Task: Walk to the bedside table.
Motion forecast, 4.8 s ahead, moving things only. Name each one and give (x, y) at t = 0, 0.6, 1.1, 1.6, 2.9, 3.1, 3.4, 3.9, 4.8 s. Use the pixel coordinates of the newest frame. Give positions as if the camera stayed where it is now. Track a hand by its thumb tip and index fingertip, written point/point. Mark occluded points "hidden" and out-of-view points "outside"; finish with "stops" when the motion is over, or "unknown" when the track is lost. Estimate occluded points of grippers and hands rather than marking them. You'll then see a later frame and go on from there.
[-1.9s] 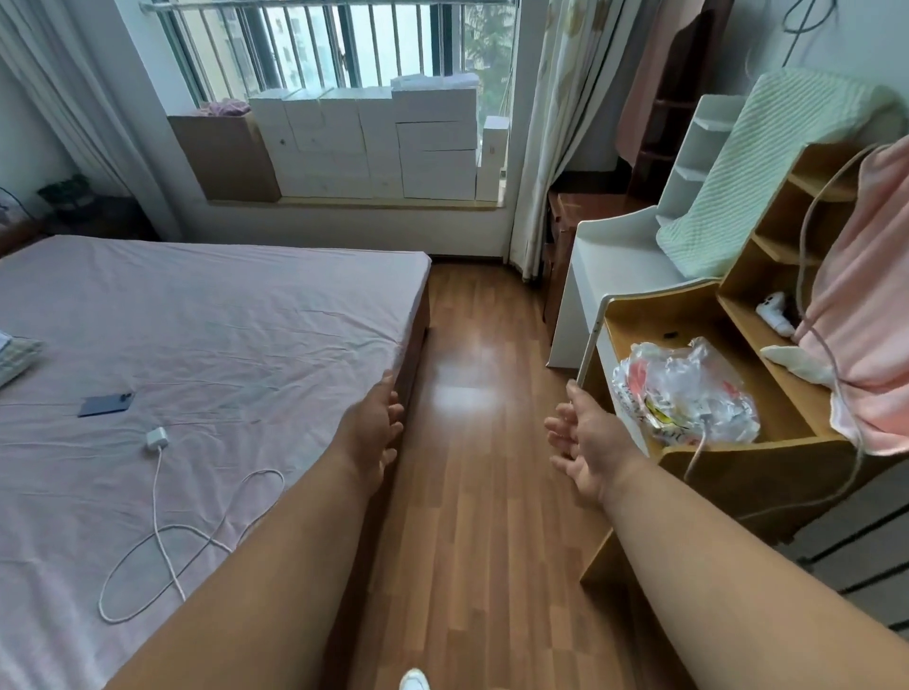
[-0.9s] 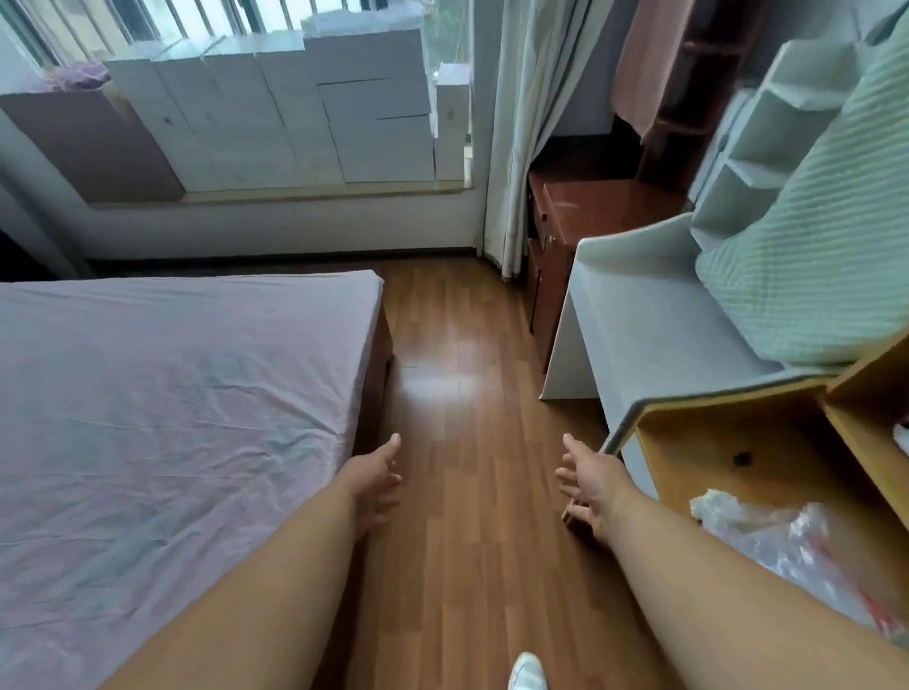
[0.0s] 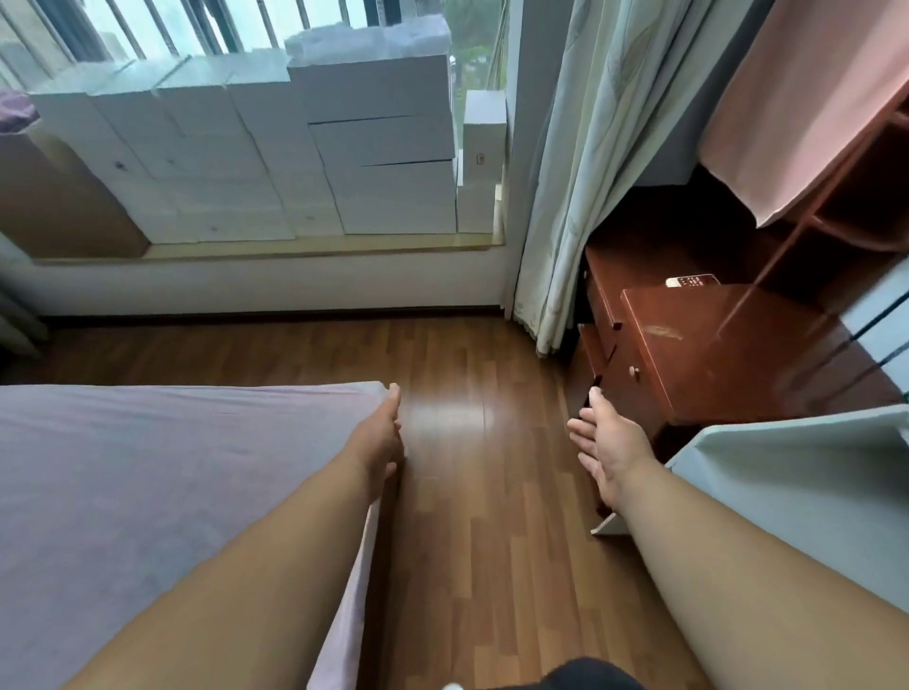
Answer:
left hand: (397, 391)/(415, 423) (409, 240)/(411, 274) (359, 186)/(364, 217) (264, 162)/(276, 195) (13, 248)/(56, 285) outside/(14, 286) outside outside outside
right hand: (585, 394)/(574, 415) (535, 202)/(529, 231) (460, 152)/(460, 180) (348, 124)/(351, 149) (87, 181)/(107, 203) (49, 182)/(72, 204) outside outside outside

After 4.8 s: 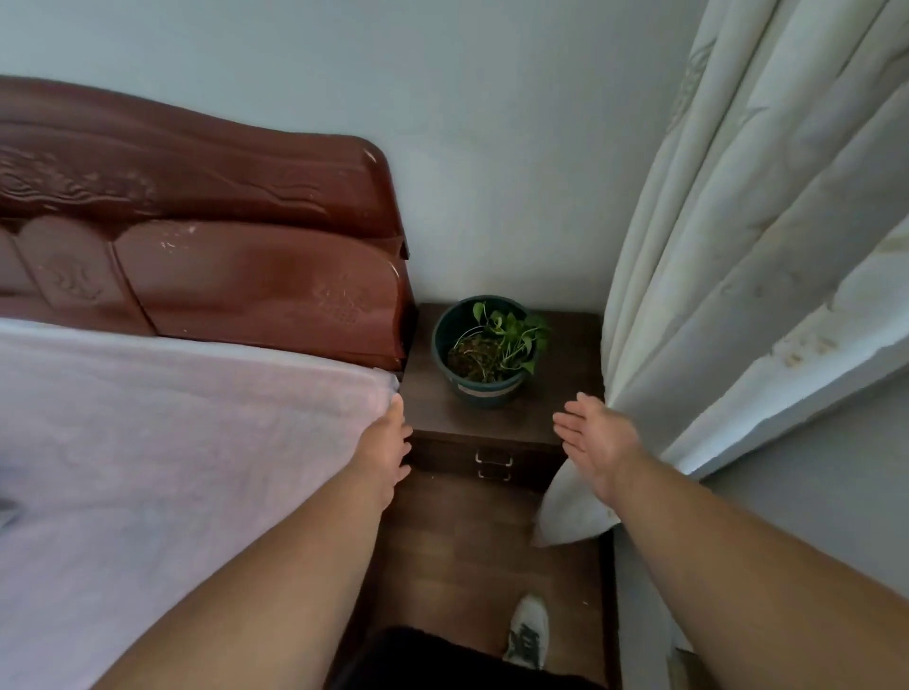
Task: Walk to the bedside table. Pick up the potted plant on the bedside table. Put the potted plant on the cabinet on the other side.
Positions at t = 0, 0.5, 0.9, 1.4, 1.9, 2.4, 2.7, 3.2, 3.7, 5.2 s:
green potted plant: (486, 351) (486, 351) (489, 350) (490, 295) (450, 123) (356, 79) (288, 160) outside hidden hidden
left hand: (398, 393)/(404, 413) (425, 370)/(426, 378) (440, 360)/(452, 359) (434, 295)/(450, 294) (367, 85)/(407, 133) (229, 25)/(305, 111) (141, 144)/(238, 202) outside unknown
right hand: (576, 402)/(564, 410) (553, 382)/(548, 385) (535, 363)/(519, 360) (542, 318)/(523, 312) (519, 89)/(478, 119) (423, 79)/(400, 107) (358, 148)/(316, 162) (9, 347)/outside outside unknown

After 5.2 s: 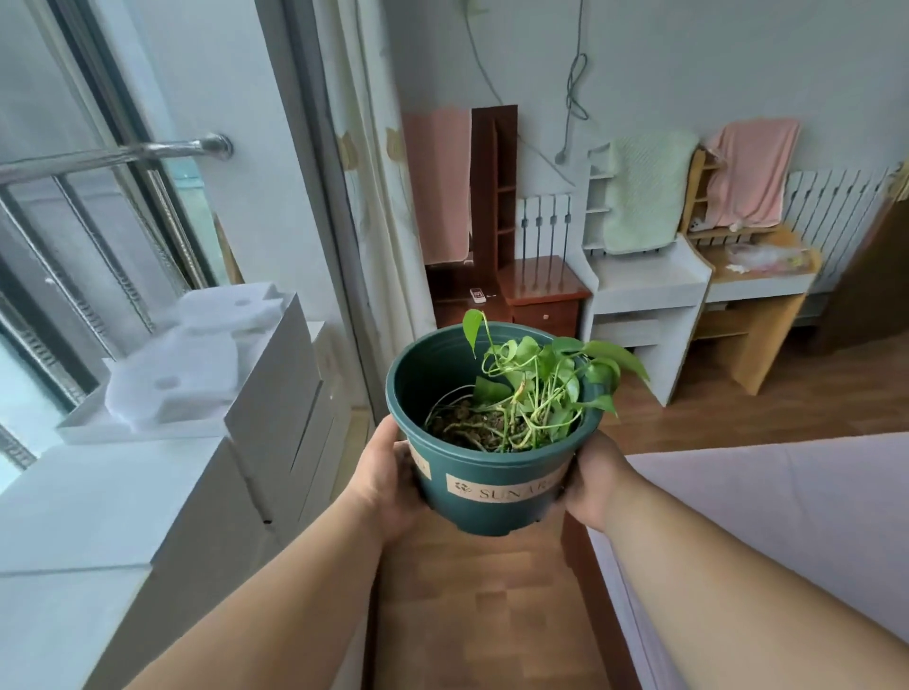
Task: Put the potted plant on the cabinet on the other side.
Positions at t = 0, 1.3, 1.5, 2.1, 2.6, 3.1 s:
green potted plant: (493, 427) (489, 266) (496, 255) (532, 248) (540, 259) (542, 266)
left hand: (424, 407)/(460, 432) (454, 252)/(468, 265) (465, 240)/(478, 252) (507, 239)/(519, 249) (515, 250)/(527, 257) (509, 263)/(515, 272)
right hand: (570, 417)/(534, 421) (521, 261)/(506, 268) (527, 253)/(514, 258) (557, 246)/(547, 250) (564, 255)/(556, 260) (562, 271)/(556, 274)

